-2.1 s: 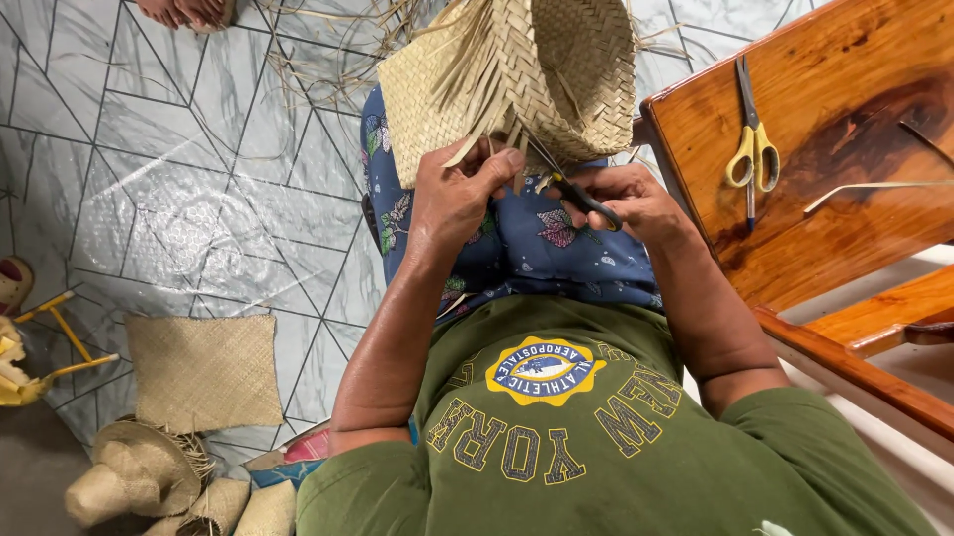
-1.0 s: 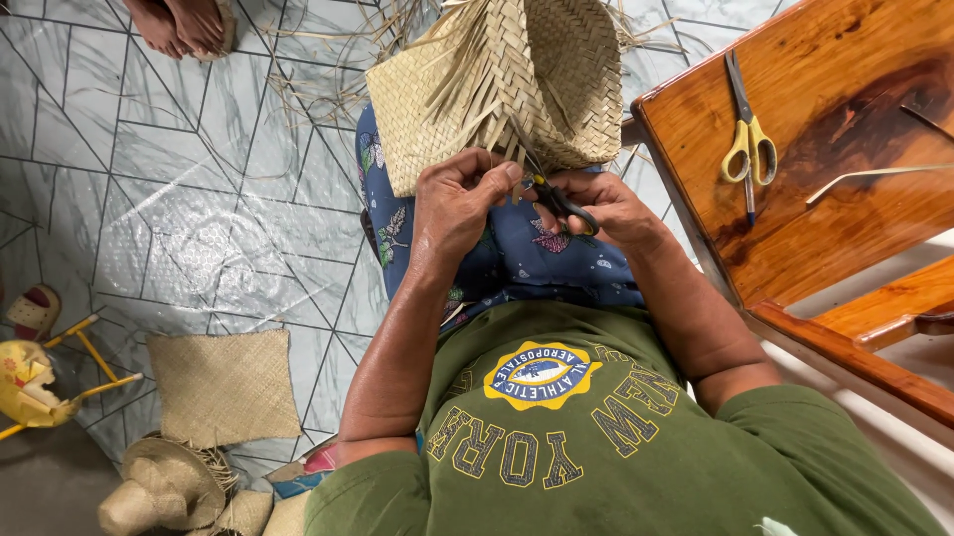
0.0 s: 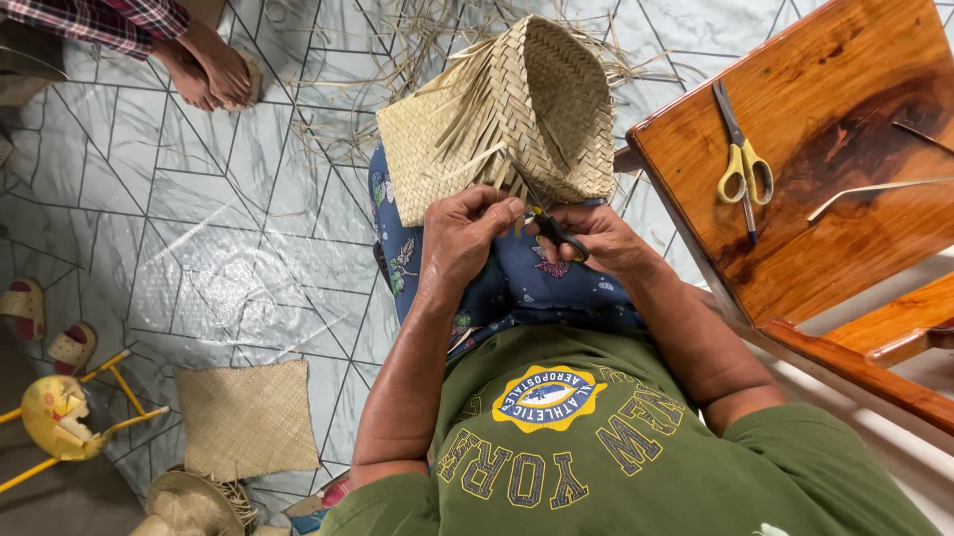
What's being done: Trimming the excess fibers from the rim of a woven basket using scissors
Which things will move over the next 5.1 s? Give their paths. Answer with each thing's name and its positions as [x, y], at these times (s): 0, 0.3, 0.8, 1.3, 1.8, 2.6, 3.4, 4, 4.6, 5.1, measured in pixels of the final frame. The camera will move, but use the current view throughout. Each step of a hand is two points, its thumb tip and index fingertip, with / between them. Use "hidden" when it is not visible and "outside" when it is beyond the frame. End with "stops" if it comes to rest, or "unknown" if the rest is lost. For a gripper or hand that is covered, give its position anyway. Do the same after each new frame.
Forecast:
woven straw basket: [501, 125] [504, 123] [503, 122] [490, 114] [502, 144] [483, 146] [472, 156] [468, 157] [473, 158] [479, 161]
black-handled scissors: [538, 213] [546, 231] [622, 142] [612, 146] [618, 138] [593, 131] [568, 174] [639, 197] [558, 256] [541, 241]
left hand: [520, 199]/[514, 209] [516, 201]/[512, 209] [506, 194]/[503, 208] [567, 139]/[551, 180] [479, 177]/[451, 207] [444, 183]/[472, 190] [475, 223]/[478, 232] [489, 227]/[490, 236] [497, 232]/[497, 240] [513, 238]/[511, 247]
right hand: [557, 254]/[539, 240] [572, 268]/[556, 256] [593, 195]/[593, 156] [589, 198]/[583, 166] [599, 195]/[589, 157] [574, 188]/[570, 145] [559, 222]/[555, 176] [610, 239]/[590, 232] [587, 298]/[562, 274] [568, 282]/[542, 260]

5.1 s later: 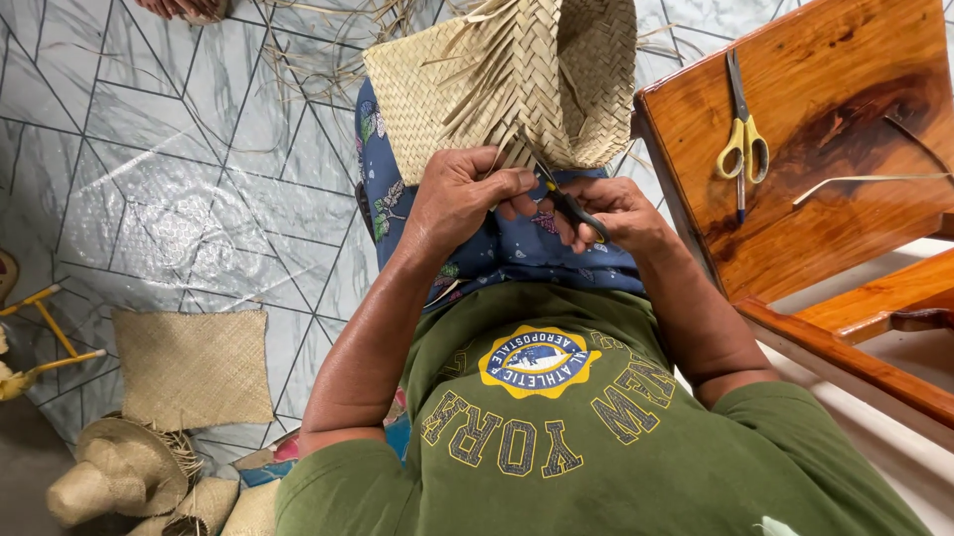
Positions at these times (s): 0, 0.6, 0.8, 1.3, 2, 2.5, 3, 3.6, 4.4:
woven straw basket: [507, 86] [515, 86] [517, 86] [518, 88] [523, 85] [518, 78] [529, 92] [492, 79] [489, 77]
black-handled scissors: [555, 189] [548, 189] [546, 190] [542, 190] [641, 245] [621, 137] [635, 119] [626, 62] [633, 52]
left hand: [533, 178]/[528, 189] [535, 175]/[535, 188] [537, 179]/[534, 191] [541, 185]/[531, 200] [521, 177]/[515, 191] [530, 250]/[531, 255] [550, 101]/[553, 47] [440, 156]/[437, 154] [512, 187]/[467, 162]
right hand: [579, 235]/[552, 211] [570, 236]/[538, 215] [567, 234]/[536, 216] [558, 239]/[529, 210] [654, 268]/[615, 239] [576, 188]/[580, 139] [601, 181]/[592, 128] [596, 120]/[585, 81] [605, 112]/[588, 72]

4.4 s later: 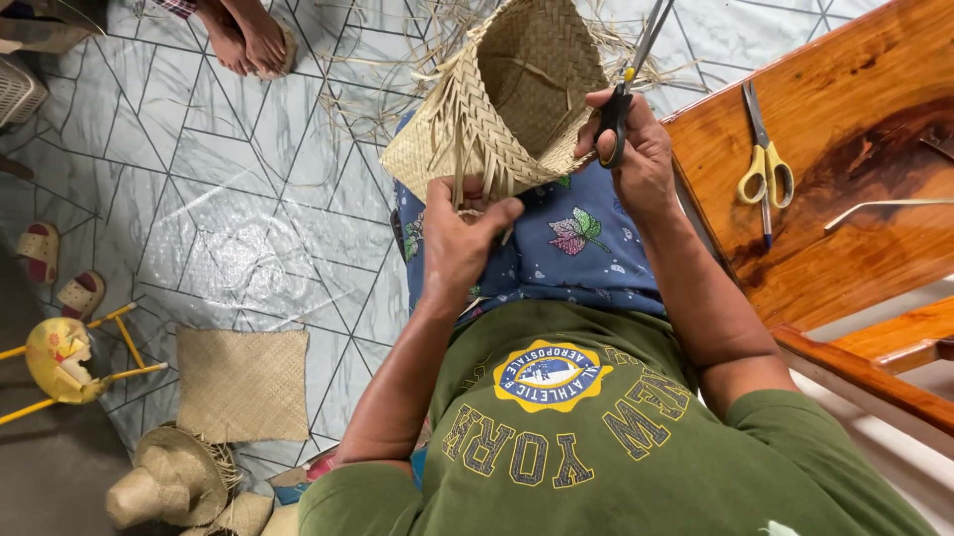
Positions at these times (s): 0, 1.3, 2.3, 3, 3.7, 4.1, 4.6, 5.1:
woven straw basket: [499, 107] [494, 98] [484, 98] [476, 104] [488, 99] [492, 101] stops
black-handled scissors: [628, 80] [618, 85] [647, 89] [552, 203] stops
left hand: [520, 203]/[481, 182] [441, 166]/[486, 167] [492, 168]/[497, 170] [492, 173]/[498, 183] [501, 177]/[506, 184] [498, 182]/[502, 190] [503, 184]/[506, 189] [501, 190]/[504, 193]
right hand: [604, 134]/[590, 100] [599, 142]/[588, 102] [616, 151]/[613, 92] [575, 247]/[561, 234] [560, 246]/[544, 228] [575, 238]/[552, 224] stops

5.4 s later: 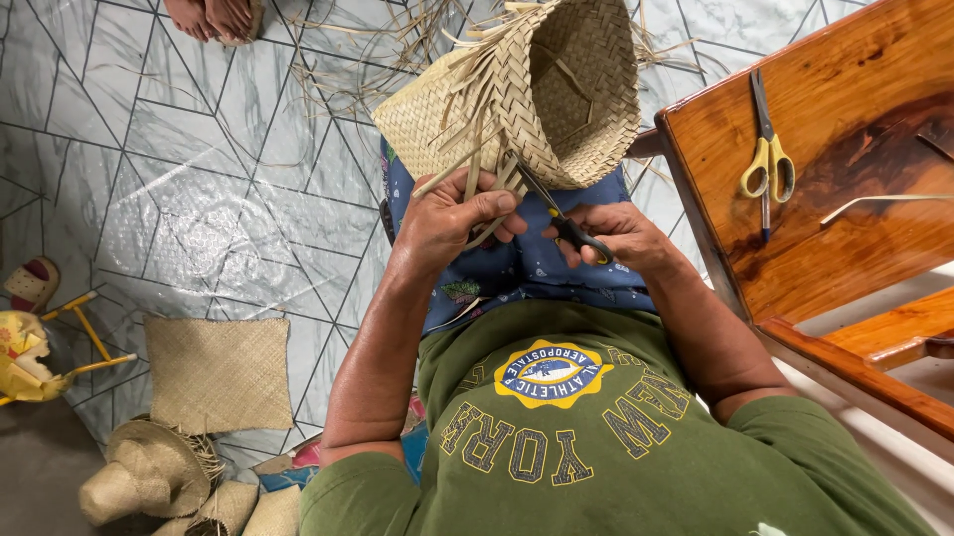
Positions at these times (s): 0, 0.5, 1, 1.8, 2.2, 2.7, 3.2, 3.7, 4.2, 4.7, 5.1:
woven straw basket: [510, 101] [511, 100] [516, 90] [492, 100] [484, 141] [483, 132] [504, 131] [512, 120] [500, 128] [498, 142] [491, 147]
black-handled scissors: [558, 216] [559, 217] [607, 262] [608, 136] [602, 155] [601, 145] [672, 85] [664, 76] [648, 103] [630, 137] [642, 141]
left hand: [511, 202]/[512, 206] [513, 199]/[513, 206] [511, 192]/[509, 193] [511, 273]/[526, 273] [526, 114]/[556, 42] [503, 181]/[510, 200] [434, 186]/[425, 188] [491, 169]/[475, 168] [469, 173]/[492, 180] [509, 212]/[486, 212] [505, 219]/[510, 224]
right hand: [580, 253]/[556, 236] [578, 253]/[561, 237] [614, 288]/[598, 274] [590, 215]/[563, 144] [586, 248]/[554, 161] [583, 239]/[554, 150] [653, 163]/[614, 100] [649, 150]/[608, 93] [645, 182]/[595, 119] [618, 216]/[586, 144] [633, 217]/[594, 148]

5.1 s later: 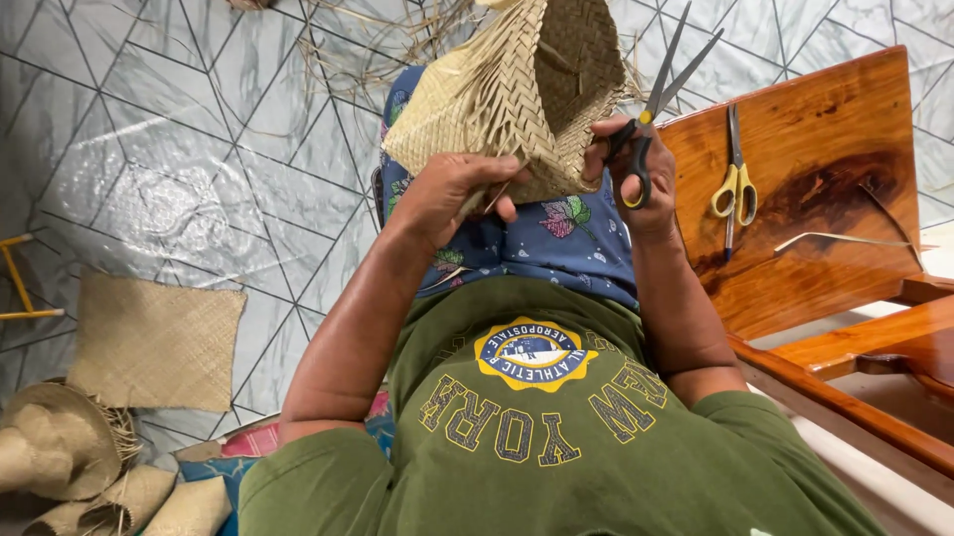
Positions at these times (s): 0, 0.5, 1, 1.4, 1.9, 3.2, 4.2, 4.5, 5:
woven straw basket: [510, 101] [518, 105] [517, 103] [533, 90] [524, 106] [544, 78] [540, 78] [539, 73] [544, 32]
black-handled scissors: [645, 119] [588, 239] [572, 211] [560, 219] [676, 138] [598, 212] [590, 198] [587, 197] outside
left hand: [514, 169]/[516, 178] [533, 171]/[525, 166] [536, 174]/[530, 165] [545, 167]/[539, 156] [525, 200]/[512, 186] [546, 152]/[542, 150] [547, 162]/[543, 165] [547, 163]/[542, 167] [526, 145]/[525, 165]
right hand: [630, 187]/[600, 126] [609, 290]/[588, 265] [588, 257]/[572, 244] [568, 266]/[545, 235] [643, 204]/[624, 145] [626, 253]/[603, 241] [621, 229]/[601, 219] [617, 230]/[601, 221] outside

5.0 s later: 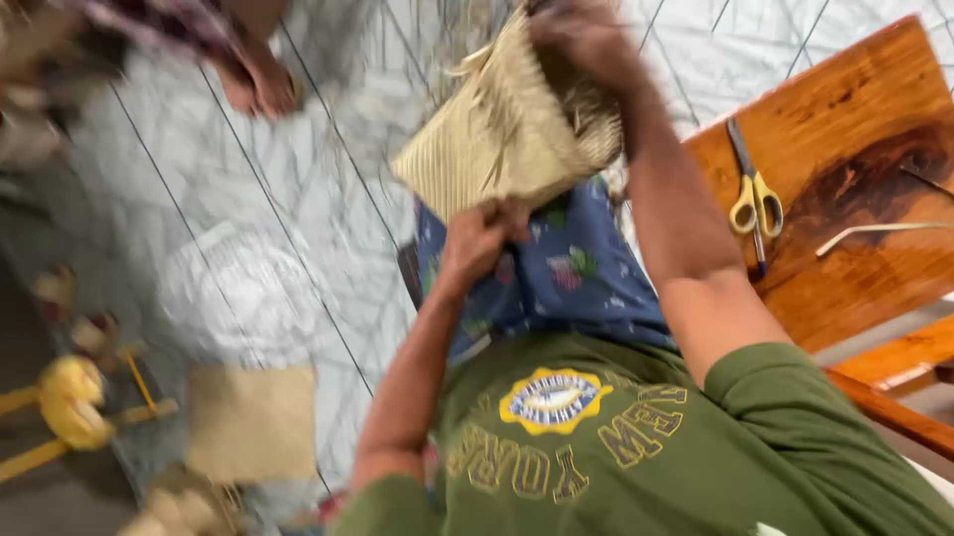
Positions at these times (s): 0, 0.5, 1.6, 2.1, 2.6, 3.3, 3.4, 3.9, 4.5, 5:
woven straw basket: [507, 127] [480, 149] [486, 164] [500, 192] [508, 202] [503, 200] [503, 197] [504, 185] [514, 179] [509, 186]
black-handled scissors: [555, 21] [571, 3] [560, 130] [556, 243] [611, 240] [599, 284] [596, 280] [582, 267] stops
left hand: [517, 219]/[521, 235] [532, 106]/[546, 127] [463, 201]/[494, 203] [527, 277]/[519, 277] [547, 256]/[545, 263] [534, 245]/[531, 248] [534, 248]/[531, 255] [531, 248]/[528, 253] [539, 245]/[533, 250] [552, 253]/[542, 261]
right hand: [546, 37]/[540, 36] [564, 41]/[541, 31] [535, 199]/[547, 145] [549, 254]/[550, 219] [573, 258]/[577, 221] [631, 326]/[610, 307] [626, 319]/[606, 302] [613, 305]/[596, 295] [609, 309]/[590, 291] [614, 307]/[591, 289]

